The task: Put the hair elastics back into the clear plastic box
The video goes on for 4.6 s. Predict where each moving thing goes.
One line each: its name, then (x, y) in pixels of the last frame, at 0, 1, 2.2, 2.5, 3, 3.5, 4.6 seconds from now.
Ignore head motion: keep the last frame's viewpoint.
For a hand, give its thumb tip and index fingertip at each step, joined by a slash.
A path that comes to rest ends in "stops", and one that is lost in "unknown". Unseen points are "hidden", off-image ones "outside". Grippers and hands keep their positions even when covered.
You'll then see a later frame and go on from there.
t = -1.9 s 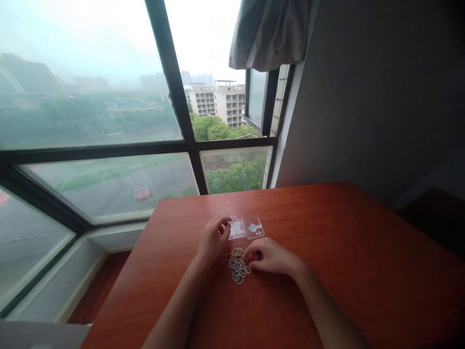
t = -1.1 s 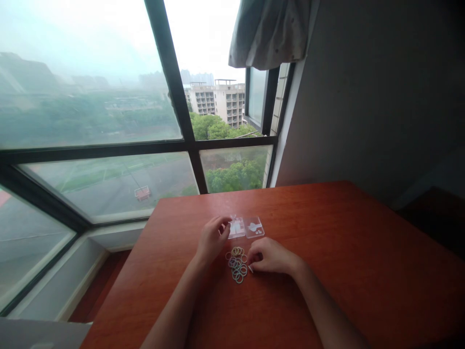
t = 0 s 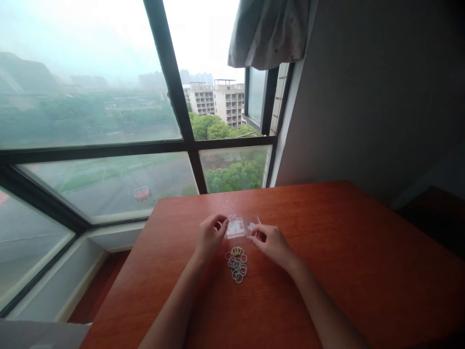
pink hair elastic: (243, 258) (245, 258) (229, 222) hidden hidden hidden hidden
pale pink hair elastic: (243, 268) (243, 268) (243, 268) (243, 268) (243, 268) (244, 270) (246, 238)
left hand: (228, 221)/(228, 223) (227, 223)/(229, 223) (229, 224)/(230, 226) (224, 221)/(224, 223) (224, 222)/(225, 222) (226, 223)/(228, 223) (243, 239)/(246, 241)
right hand: (251, 238)/(252, 240) (249, 256)/(249, 255) (251, 236)/(252, 239) (250, 240)/(251, 242) (248, 251)/(247, 251) (247, 273)/(244, 269) (248, 238)/(249, 240)

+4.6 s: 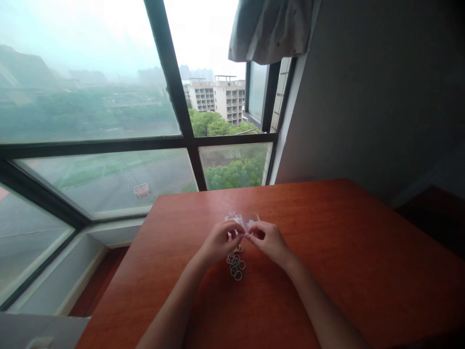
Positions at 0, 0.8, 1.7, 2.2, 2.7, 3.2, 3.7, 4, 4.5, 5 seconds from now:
pale pink hair elastic: (245, 235) (226, 218) hidden hidden hidden hidden hidden hidden hidden hidden
pale pink hair elastic: hidden hidden (238, 250) (241, 246) (243, 230) (240, 230) (229, 218) stops
left hand: (242, 236)/(245, 237) (225, 219)/(226, 220) (223, 220)/(226, 219) (224, 220)/(226, 219) (240, 232)/(242, 233) (237, 230)/(238, 232) (223, 219)/(223, 218) stops
right hand: (247, 235)/(248, 237) (246, 239)/(246, 239) (241, 248)/(240, 245) (242, 246)/(242, 246) (246, 231)/(246, 233) (245, 233)/(244, 231) (244, 238)/(242, 239) (244, 239)/(242, 240) (243, 248)/(242, 245) (245, 250)/(245, 249)

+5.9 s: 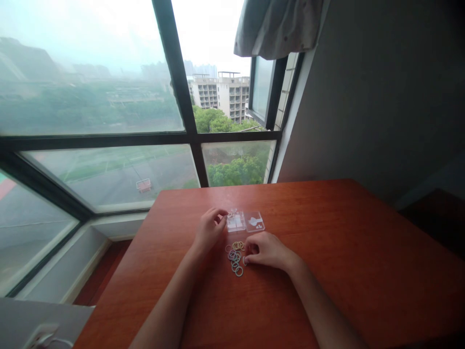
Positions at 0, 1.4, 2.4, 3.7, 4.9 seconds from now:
mint green hair elastic: (245, 261) (244, 228) (231, 225) hidden hidden
mint green hair elastic: (238, 271) (238, 271) (239, 271) (245, 231) (232, 224)
left hand: (225, 218)/(227, 217) (240, 229)/(243, 231) (223, 219)/(224, 219) (241, 232)/(242, 234) (226, 222)/(229, 221)
right hand: (247, 263)/(248, 257) (250, 231)/(252, 234) (241, 270)/(245, 264) (247, 232)/(248, 235) (242, 253)/(243, 252)

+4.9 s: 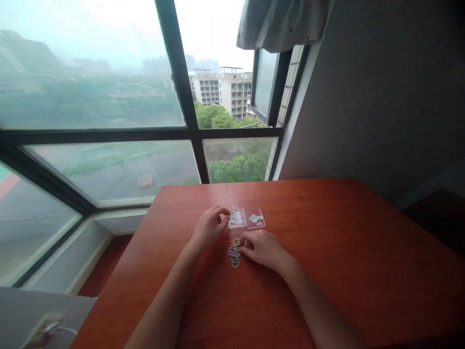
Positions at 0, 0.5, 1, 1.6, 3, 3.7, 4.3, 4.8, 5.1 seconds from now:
mint green hair elastic: (237, 252) (237, 252) (237, 252) (239, 253) (230, 218) hidden hidden hidden hidden
light green hair elastic: (238, 251) (241, 252) (243, 253) (244, 252) (244, 252) (244, 251) (245, 246) (246, 227) (236, 221)
left hand: (226, 218)/(230, 217) (227, 218)/(230, 218) (227, 218)/(230, 218) (227, 218)/(230, 217) (225, 218)/(227, 218) (224, 215)/(226, 215) (227, 216)/(230, 216) (245, 233)/(246, 231) (234, 222)/(237, 223)
right hand: (242, 249)/(243, 249) (245, 250)/(241, 250) (247, 251)/(242, 250) (247, 257)/(240, 256) (250, 241)/(251, 243) (246, 252)/(250, 250) (250, 245)/(248, 248) (248, 231)/(250, 233) (249, 232)/(249, 233)

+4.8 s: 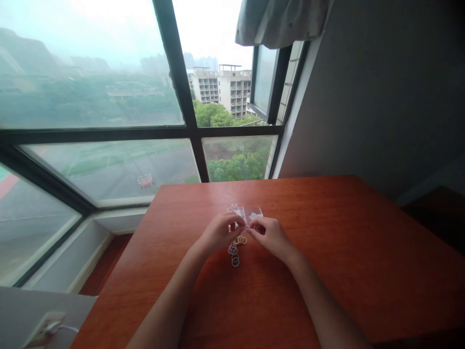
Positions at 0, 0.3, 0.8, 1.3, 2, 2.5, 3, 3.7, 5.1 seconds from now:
light green hair elastic: (246, 226) (236, 219) (232, 219) hidden hidden hidden hidden hidden hidden
light blue hair elastic: (235, 262) (235, 262) (235, 262) (235, 262) (239, 262) (240, 262) (240, 262) (234, 217) (233, 219)
left hand: (245, 232)/(246, 230) (233, 221)/(236, 222) (225, 218)/(227, 217) (224, 217)/(227, 217) (225, 217)/(228, 217) (225, 218)/(228, 217) (226, 218)/(229, 217) (232, 219)/(234, 220) (226, 216)/(229, 215)
right hand: (248, 230)/(250, 232) (249, 230)/(249, 231) (248, 233)/(248, 235) (241, 255)/(242, 254) (242, 260)/(241, 259) (245, 258)/(236, 259) (246, 257)/(232, 260) (246, 230)/(244, 231) (241, 244)/(245, 246)

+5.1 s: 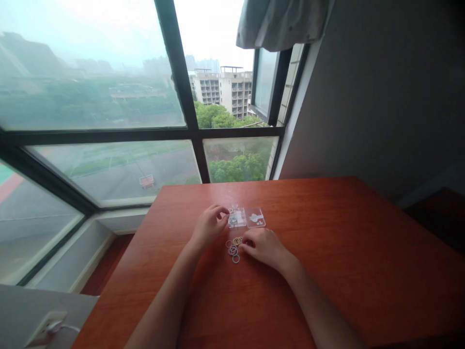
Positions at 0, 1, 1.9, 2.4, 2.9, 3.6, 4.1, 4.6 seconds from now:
light blue hair elastic: (235, 259) (238, 261) (238, 262) (237, 263) (241, 262) (242, 226) (232, 219) (232, 219)
left hand: (227, 217)/(229, 216) (226, 216)/(229, 216) (226, 217)/(229, 217) (226, 217)/(229, 217) (226, 217)/(229, 217) (240, 230)/(242, 230) (226, 215)/(228, 217) (225, 217)/(227, 217)
right hand: (242, 245)/(245, 247) (240, 262)/(240, 258) (243, 264)/(240, 262) (239, 266)/(239, 261) (243, 262)/(238, 260) (244, 230)/(245, 232) (246, 231)/(245, 232) (245, 233)/(243, 236)

